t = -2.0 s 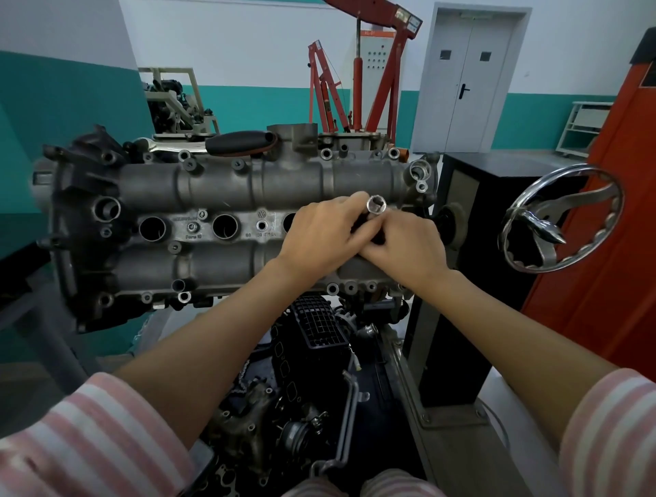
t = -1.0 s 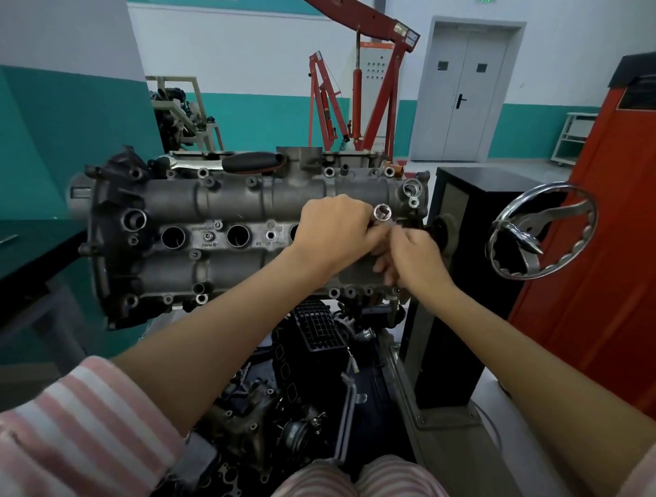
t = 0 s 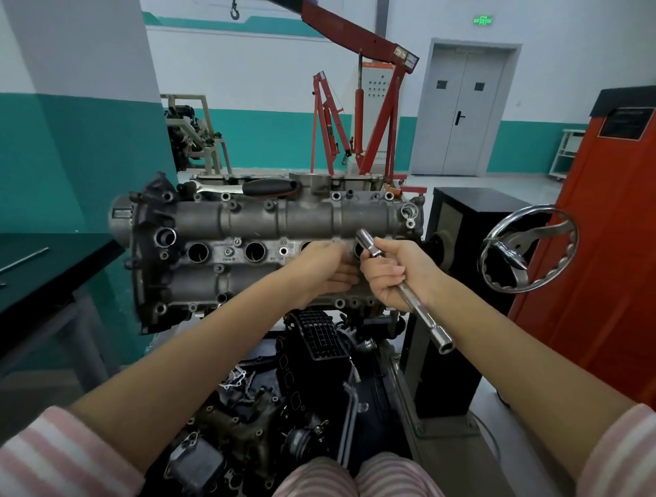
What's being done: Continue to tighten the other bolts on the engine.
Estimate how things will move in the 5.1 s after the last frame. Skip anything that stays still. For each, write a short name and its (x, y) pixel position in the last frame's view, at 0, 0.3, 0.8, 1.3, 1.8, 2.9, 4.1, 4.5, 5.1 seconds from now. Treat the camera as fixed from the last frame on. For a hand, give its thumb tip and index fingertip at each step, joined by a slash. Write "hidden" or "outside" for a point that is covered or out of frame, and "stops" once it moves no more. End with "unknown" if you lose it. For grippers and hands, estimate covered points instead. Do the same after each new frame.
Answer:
chrome extension bar: (410, 297) (403, 304) (436, 286) (400, 250) (385, 240) (373, 243) (395, 237) (427, 318) (385, 311)
chrome spark plug socket: (366, 241) (361, 233) (387, 255) hidden hidden hidden hidden hidden (370, 237)
left hand: (347, 249)/(360, 264) (353, 228)/(365, 234) (348, 257)/(361, 257) (390, 258)/(409, 227) (382, 244)/(387, 238) (384, 246)/(368, 237) (395, 235)/(384, 234) (425, 308)/(423, 298) (344, 273)/(355, 305)
right hand: (369, 239)/(368, 251) (360, 236)/(359, 254) (383, 251)/(377, 252) (385, 202)/(401, 242) (373, 263)/(374, 244) (358, 252)/(369, 248) (389, 229)/(364, 261) (370, 247)/(364, 253) (368, 229)/(361, 243)

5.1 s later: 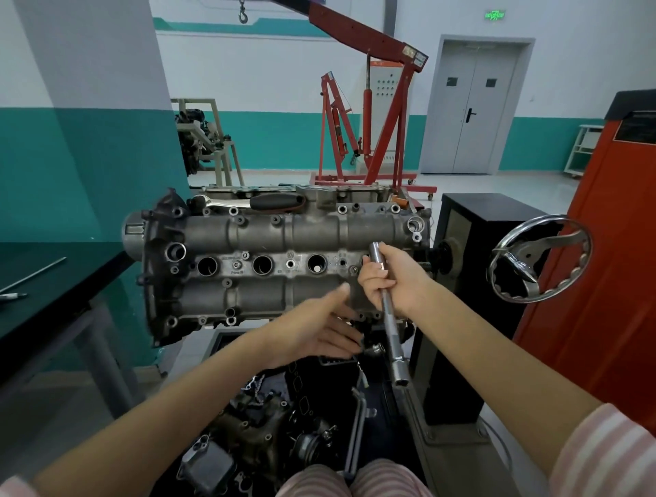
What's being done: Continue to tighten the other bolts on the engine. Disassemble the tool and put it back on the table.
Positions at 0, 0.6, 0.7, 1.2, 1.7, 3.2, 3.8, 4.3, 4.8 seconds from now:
chrome extension bar: (392, 328) (320, 318) (303, 328) (273, 325) (225, 228) (240, 197) (255, 204) stops
chrome spark plug socket: (376, 254) (357, 248) (348, 252) (328, 248) (296, 192) (285, 182) (279, 180) stops
flexible magnetic pickup tool: (20, 281) (20, 281) (20, 281) (20, 281) (20, 281) (20, 281) (20, 281) (20, 281) outside
left hand: (350, 289)/(361, 320) (337, 279)/(344, 299) (336, 275)/(334, 295) (314, 270)/(313, 287) (262, 208)/(270, 200) (239, 194)/(246, 180) (70, 194)/(93, 193) outside outside
right hand: (375, 242)/(367, 258) (346, 246)/(338, 251) (333, 252)/(325, 254) (311, 253)/(300, 259) (303, 232)/(298, 244) (320, 257)/(308, 259) (167, 237)/(166, 242) (13, 293)/(16, 289) outside

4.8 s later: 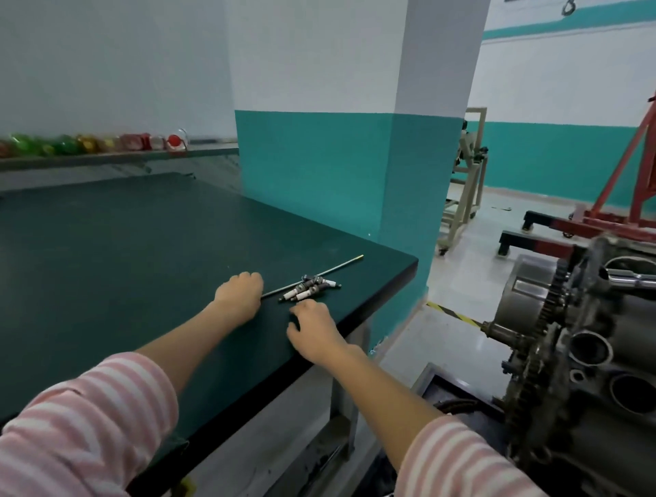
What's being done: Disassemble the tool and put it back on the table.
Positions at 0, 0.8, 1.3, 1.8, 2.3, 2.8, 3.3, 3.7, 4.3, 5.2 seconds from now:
flexible magnetic pickup tool: (269, 294) (250, 252) (354, 148) (438, 288) hidden hidden outside outside outside hidden
left hand: (255, 288)/(251, 285) (260, 253)/(257, 260) (356, 172)/(352, 198) outside unknown
right hand: (291, 319)/(293, 315) (291, 301)/(288, 309) (451, 110)/(416, 113) outside unknown

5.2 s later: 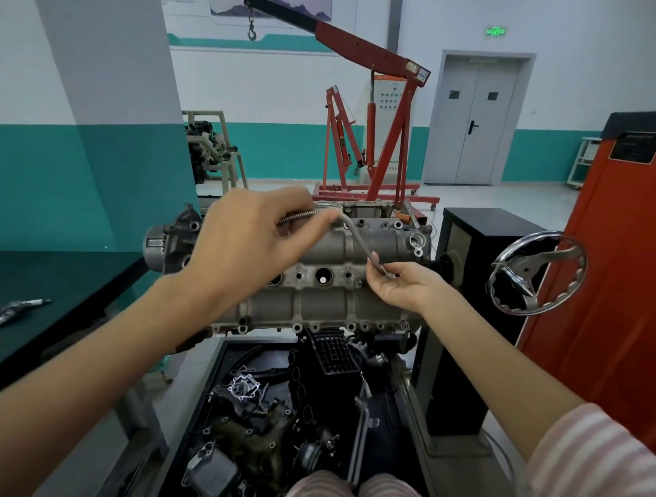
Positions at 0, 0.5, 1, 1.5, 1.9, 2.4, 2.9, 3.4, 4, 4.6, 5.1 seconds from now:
flexible magnetic pickup tool: (285, 218) (271, 197) (252, 176) (190, 153) (128, 114) outside outside outside outside outside outside
white and metal spark plug: (391, 276) (377, 271) (382, 271) (369, 267) (356, 263) (204, 259) (27, 255) outside (28, 291) (25, 311) (18, 316)
left hand: (341, 207)/(305, 235) (326, 185)/(285, 214) (311, 155)/(277, 190) (244, 133)/(205, 181) (171, 82)/(122, 131) (47, 63)/(4, 99) outside outside/(7, 324) outside outside outside
right hand: (376, 261)/(367, 257) (367, 263)/(355, 261) (369, 256)/(362, 259) (370, 279)/(360, 263) (347, 248)/(356, 269) (111, 170)/(126, 184) outside/(13, 284) outside (27, 294)/(18, 316) (32, 309)/(52, 308) (3, 319)/(28, 317)

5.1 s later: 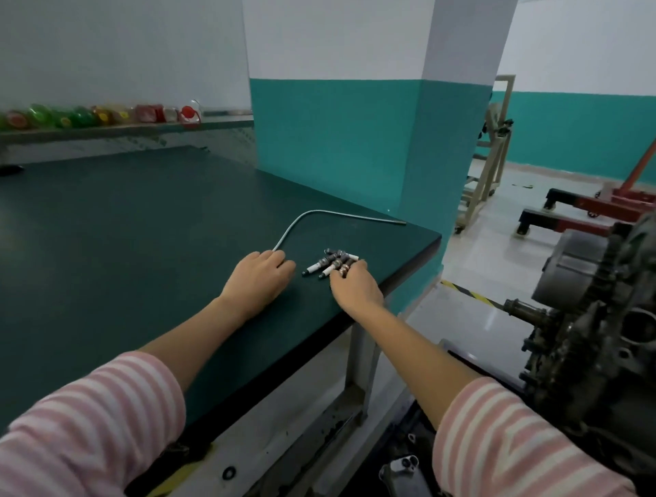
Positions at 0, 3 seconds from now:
left hand: (277, 279)/(280, 276) outside
right hand: (336, 269)/(349, 272) outside

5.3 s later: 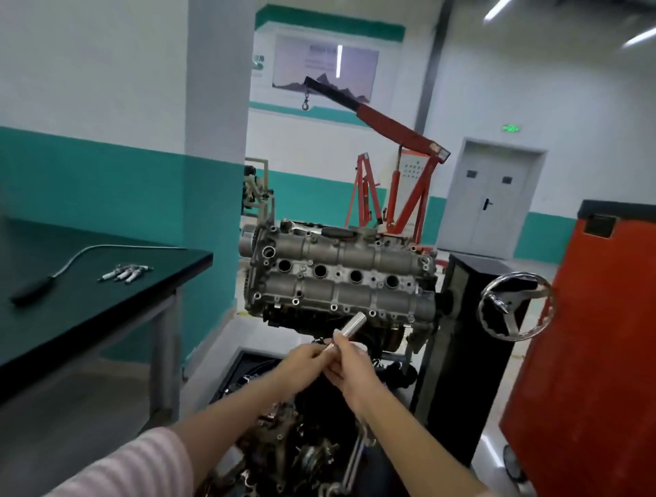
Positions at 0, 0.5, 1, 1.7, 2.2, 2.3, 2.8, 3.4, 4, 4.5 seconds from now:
chrome extension bar: hidden hidden hidden (315, 284) (300, 266) (288, 263) (182, 235) (66, 308) (68, 295) hidden
chrome spark plug socket: hidden hidden hidden (317, 265) (295, 250) (285, 249) (176, 219) (75, 291) (92, 265) (94, 268)
ratchet wrench with black handle: (323, 231) (323, 231) (323, 231) (323, 231) (321, 231) (323, 230) (266, 182) (105, 274) (91, 278) (92, 279)

